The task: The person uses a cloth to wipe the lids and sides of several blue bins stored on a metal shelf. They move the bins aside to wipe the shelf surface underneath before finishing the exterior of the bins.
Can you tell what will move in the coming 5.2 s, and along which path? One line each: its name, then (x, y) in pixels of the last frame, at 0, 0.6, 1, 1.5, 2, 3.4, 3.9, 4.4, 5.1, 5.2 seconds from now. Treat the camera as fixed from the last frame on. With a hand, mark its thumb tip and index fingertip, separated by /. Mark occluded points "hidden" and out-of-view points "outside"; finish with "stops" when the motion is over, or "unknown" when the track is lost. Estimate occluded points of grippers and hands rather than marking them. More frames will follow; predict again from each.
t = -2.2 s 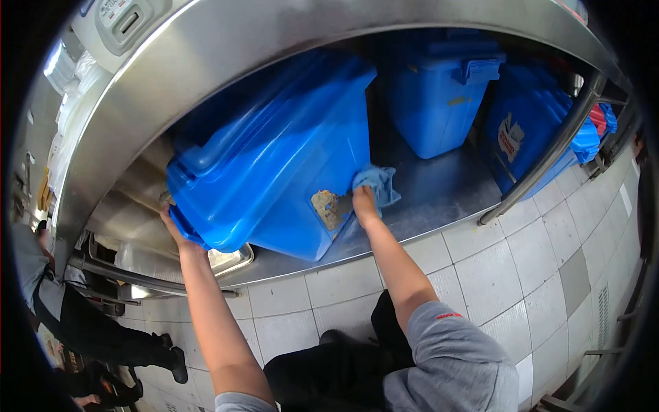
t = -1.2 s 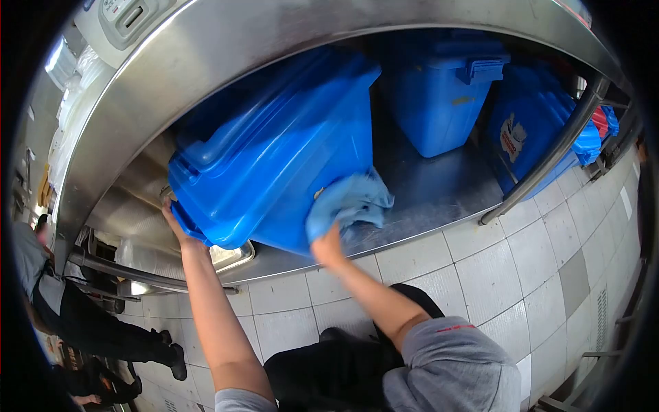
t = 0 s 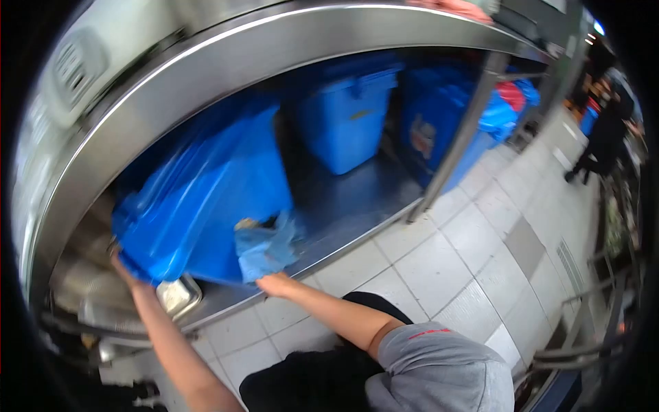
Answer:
large blue lidded bin with torn label: (211, 196) (197, 201) stops
light blue cloth: (266, 247) (291, 266) (297, 276) (286, 290) (219, 255) (203, 286) (200, 254) (223, 237) (263, 158) (236, 209)
left hand: (115, 245)/(131, 230) (256, 281)/(267, 283) (294, 272)/(305, 262) (287, 284)/(289, 274) (193, 292)/(197, 290) (179, 304)/(181, 304) (183, 304)/(184, 305) (184, 311)/(185, 312) (187, 307)/(191, 309) (188, 306)/(193, 307)
right hand: (248, 270)/(243, 264) (278, 285)/(274, 278) (304, 262)/(289, 258) (298, 276)/(286, 281) (214, 265)/(214, 239) (215, 279)/(202, 270) (199, 277)/(185, 272) (203, 260)/(191, 252) (250, 133)/(263, 113) (213, 202)/(231, 175)

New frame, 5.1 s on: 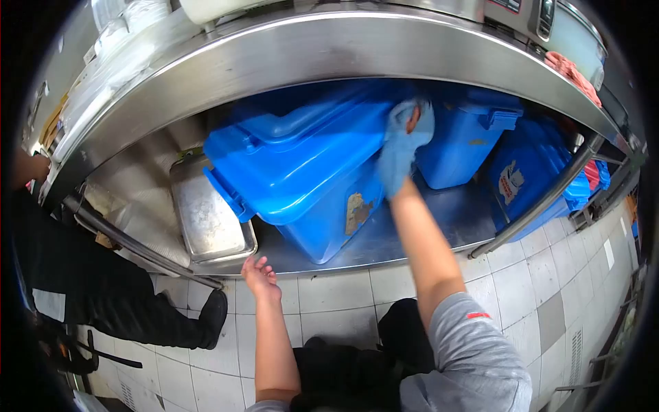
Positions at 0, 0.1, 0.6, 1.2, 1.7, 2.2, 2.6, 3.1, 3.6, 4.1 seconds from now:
light blue cloth: (404, 144) (366, 180) (378, 179) (391, 178) (384, 178) (374, 190) (313, 241) (284, 251) (268, 236) (320, 254)
left hand: (250, 256)/(251, 259) (251, 255)/(254, 258) (249, 261)/(253, 265) (258, 259)/(259, 259) (254, 260)/(257, 260) (256, 257)/(257, 255) (253, 255)/(256, 254) (240, 261)/(253, 257) (217, 264)/(221, 264) (228, 257)/(232, 257)
right hand: (404, 117)/(416, 105) (348, 163)/(372, 146) (396, 155)/(403, 147) (395, 151)/(396, 148) (400, 140)/(394, 139) (386, 153)/(390, 149) (288, 248)/(293, 231) (291, 246)/(286, 239) (262, 219)/(253, 202) (328, 263)/(319, 254)

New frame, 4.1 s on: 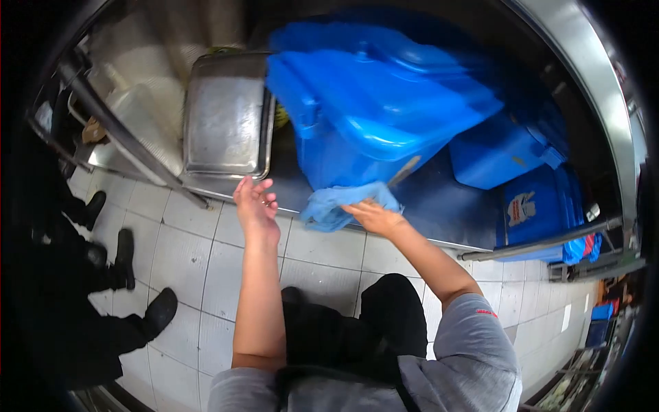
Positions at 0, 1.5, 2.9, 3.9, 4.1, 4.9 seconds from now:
light blue cloth: (345, 204) (333, 218) (458, 134) (445, 157) (424, 174) (414, 168)
left hand: (249, 177)/(249, 178) (267, 186)/(272, 186) (277, 186)/(278, 187) (274, 194)/(275, 195) (273, 192)/(276, 192) (283, 192)/(288, 192)
right hand: (351, 217)/(344, 203) (355, 178)/(345, 169) (462, 119)/(462, 118) (450, 135)/(452, 130) (428, 154)/(435, 145) (394, 150)/(410, 135)

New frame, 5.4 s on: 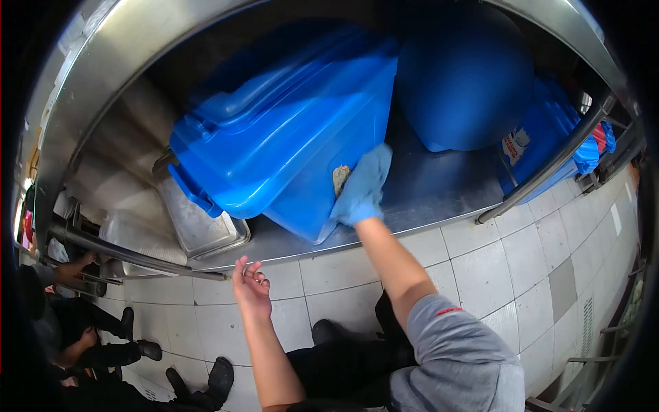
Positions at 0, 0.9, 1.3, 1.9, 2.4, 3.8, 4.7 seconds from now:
large blue lidded bin with torn label: (288, 132) (288, 132) (288, 132) (288, 132) (292, 125) (313, 141) (321, 124)
light blue cloth: (364, 187) (391, 161) (383, 163) (356, 228) (414, 91) (451, 217) (421, 201)
left hand: (236, 262)/(246, 258) (239, 253)/(252, 251) (236, 256)/(248, 252) (237, 255)/(250, 251) (234, 241)/(177, 226) (220, 119)/(188, 97) (370, 83)/(334, 49)
right hand: (342, 161)/(355, 142) (378, 148)/(390, 135) (385, 133)/(383, 122) (356, 205)/(344, 203) (382, 71)/(381, 63) (429, 196)/(442, 189) (404, 175)/(405, 164)

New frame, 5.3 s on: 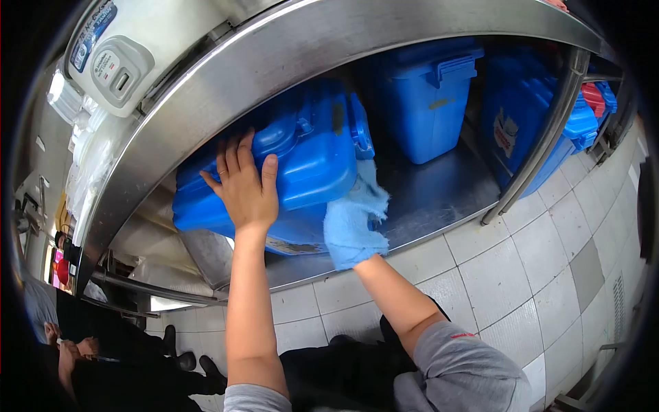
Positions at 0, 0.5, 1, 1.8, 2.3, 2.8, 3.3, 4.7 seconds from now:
light blue cloth: (356, 218) (362, 212) (371, 212) (375, 216) (382, 215) (374, 203) (407, 165) (390, 173)
right hand: (329, 201)/(332, 194) (342, 191)/(338, 184) (357, 177)/(361, 178) (363, 185)/(363, 177) (377, 198)/(380, 192) (365, 172)/(367, 162) (393, 127)/(388, 115) (357, 157)/(360, 138)

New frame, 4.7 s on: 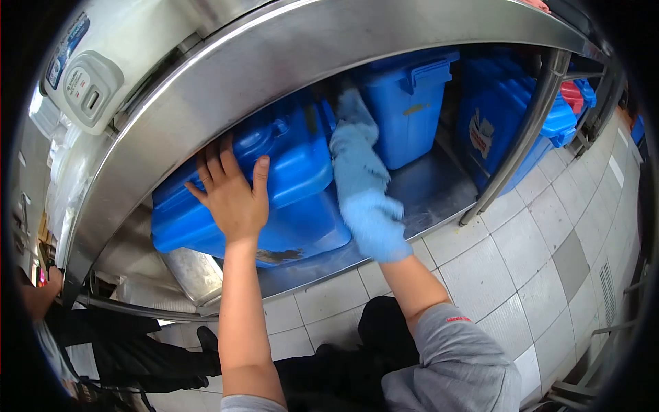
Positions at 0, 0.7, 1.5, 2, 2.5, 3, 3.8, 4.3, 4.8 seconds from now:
large blue lidded bin with torn label: (263, 185) (254, 210) (247, 212) (235, 220) (233, 221) (231, 223) (212, 230) (229, 223) (232, 220)
light blue cloth: (364, 183) (333, 196) (253, 234) (339, 198) (317, 214) (314, 228) (338, 206) (332, 204) (341, 183)
left hand: (265, 157)/(227, 137) (258, 160)/(226, 140) (206, 163)/(203, 152) (210, 166)/(201, 152) (211, 169)/(201, 152) (209, 172)/(200, 152) (210, 172)/(197, 155) (216, 171)/(200, 152) (216, 168)/(199, 153)
right hand: (330, 168)/(333, 149) (293, 180)/(289, 164) (235, 229)/(222, 225) (327, 155)/(328, 148) (318, 196)/(334, 186) (327, 194)/(334, 194) (347, 167)/(354, 163) (339, 182)/(340, 183) (333, 156)/(328, 142)

